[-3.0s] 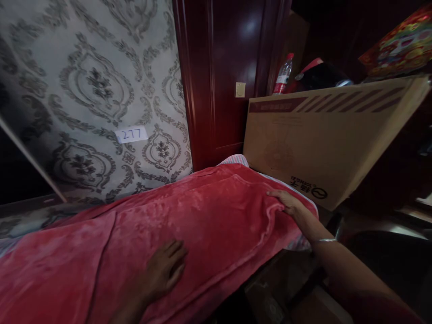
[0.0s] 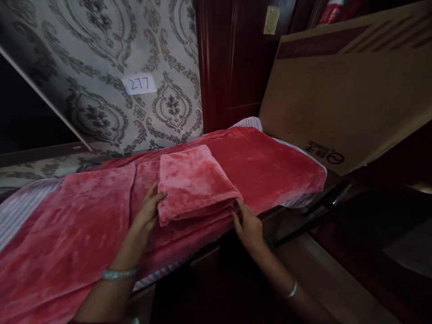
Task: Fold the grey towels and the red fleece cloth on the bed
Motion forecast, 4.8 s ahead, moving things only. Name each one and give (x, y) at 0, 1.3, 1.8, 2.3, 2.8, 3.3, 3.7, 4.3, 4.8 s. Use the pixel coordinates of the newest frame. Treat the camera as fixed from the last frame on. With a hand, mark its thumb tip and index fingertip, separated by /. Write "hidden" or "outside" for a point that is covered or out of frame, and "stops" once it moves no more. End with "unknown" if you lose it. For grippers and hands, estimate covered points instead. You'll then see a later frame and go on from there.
red fleece cloth: (138, 205) (148, 198) (149, 184) (154, 189) (148, 199) (144, 206) (133, 213) (135, 214) (144, 216)
left hand: (168, 196)/(161, 181) (164, 185)/(162, 184) (203, 147)/(201, 150) (203, 148)/(203, 146) (213, 217)/(219, 208) (204, 220)/(208, 218) (188, 217)/(186, 197) (167, 220)/(165, 210) (164, 234)/(165, 219)

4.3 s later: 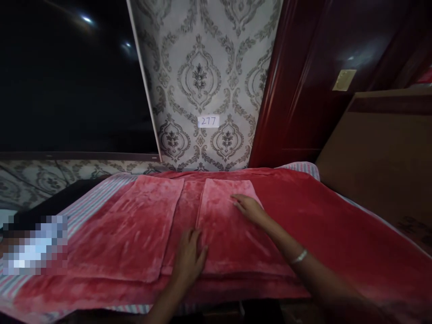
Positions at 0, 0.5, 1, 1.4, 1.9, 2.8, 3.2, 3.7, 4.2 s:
red fleece cloth: (181, 225) (183, 228) (182, 226) (182, 226) (180, 229) (179, 235) (181, 234) (184, 231) (183, 230)
left hand: (204, 244)/(203, 232) (196, 257)/(200, 240) (200, 257)/(205, 233) (182, 260)/(188, 239) (147, 262)/(160, 244) (148, 267)/(153, 261) (160, 267)/(168, 258) (156, 252)/(160, 229) (93, 249)/(88, 244)
right hand: (235, 203)/(229, 196) (213, 181)/(212, 181) (202, 184)/(202, 178) (193, 190)/(191, 188) (178, 191)/(175, 184) (181, 191)/(178, 185) (186, 188)/(183, 182) (163, 204)/(169, 193) unknown

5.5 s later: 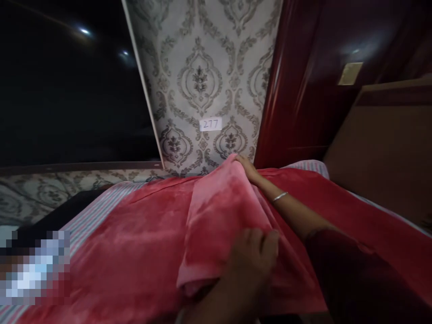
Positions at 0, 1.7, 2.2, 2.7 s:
red fleece cloth: (229, 225) (233, 232) (235, 214) (244, 172)
left hand: (262, 256)/(269, 233) (314, 293)/(306, 272) unknown
right hand: (234, 166)/(228, 165) (245, 189)/(248, 174) (261, 174)/(262, 158) (297, 136)/(304, 133)

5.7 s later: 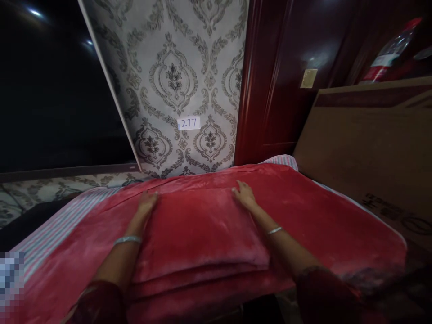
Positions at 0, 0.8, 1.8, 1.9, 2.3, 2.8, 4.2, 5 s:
red fleece cloth: (199, 229) (198, 229) (198, 237) stops
right hand: (232, 191)/(234, 183) (238, 237)/(236, 221) (260, 241)/(255, 222) (259, 239)/(254, 222) (215, 253)/(210, 232) (217, 236)/(212, 223) (222, 209)/(223, 199) (240, 243)/(237, 225)

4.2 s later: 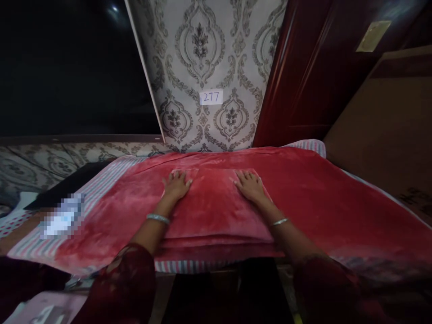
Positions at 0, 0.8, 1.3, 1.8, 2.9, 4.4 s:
left hand: (192, 182)/(186, 174) (190, 208)/(185, 192) (180, 192)/(180, 193) (170, 182)/(162, 175) (226, 223)/(226, 205) (193, 231)/(195, 211)
right hand: (235, 183)/(237, 175) (249, 212)/(248, 198) (256, 195)/(253, 191) (253, 181)/(254, 170) (211, 183)/(203, 176) (176, 183)/(174, 173)

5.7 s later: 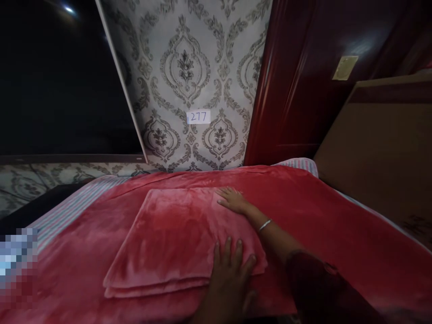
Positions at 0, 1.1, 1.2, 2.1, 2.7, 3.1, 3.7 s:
left hand: (250, 292)/(255, 258) (220, 294)/(220, 259) (219, 294)/(220, 258) (177, 288)/(174, 255) (181, 286)/(176, 255) (175, 283)/(174, 252) (146, 277)/(148, 252)
right hand: (217, 202)/(215, 192) (189, 211)/(186, 199) (190, 204)/(189, 193) (146, 245)/(136, 232) (156, 206)/(156, 196) (178, 216)/(178, 200) (242, 239)/(239, 223)

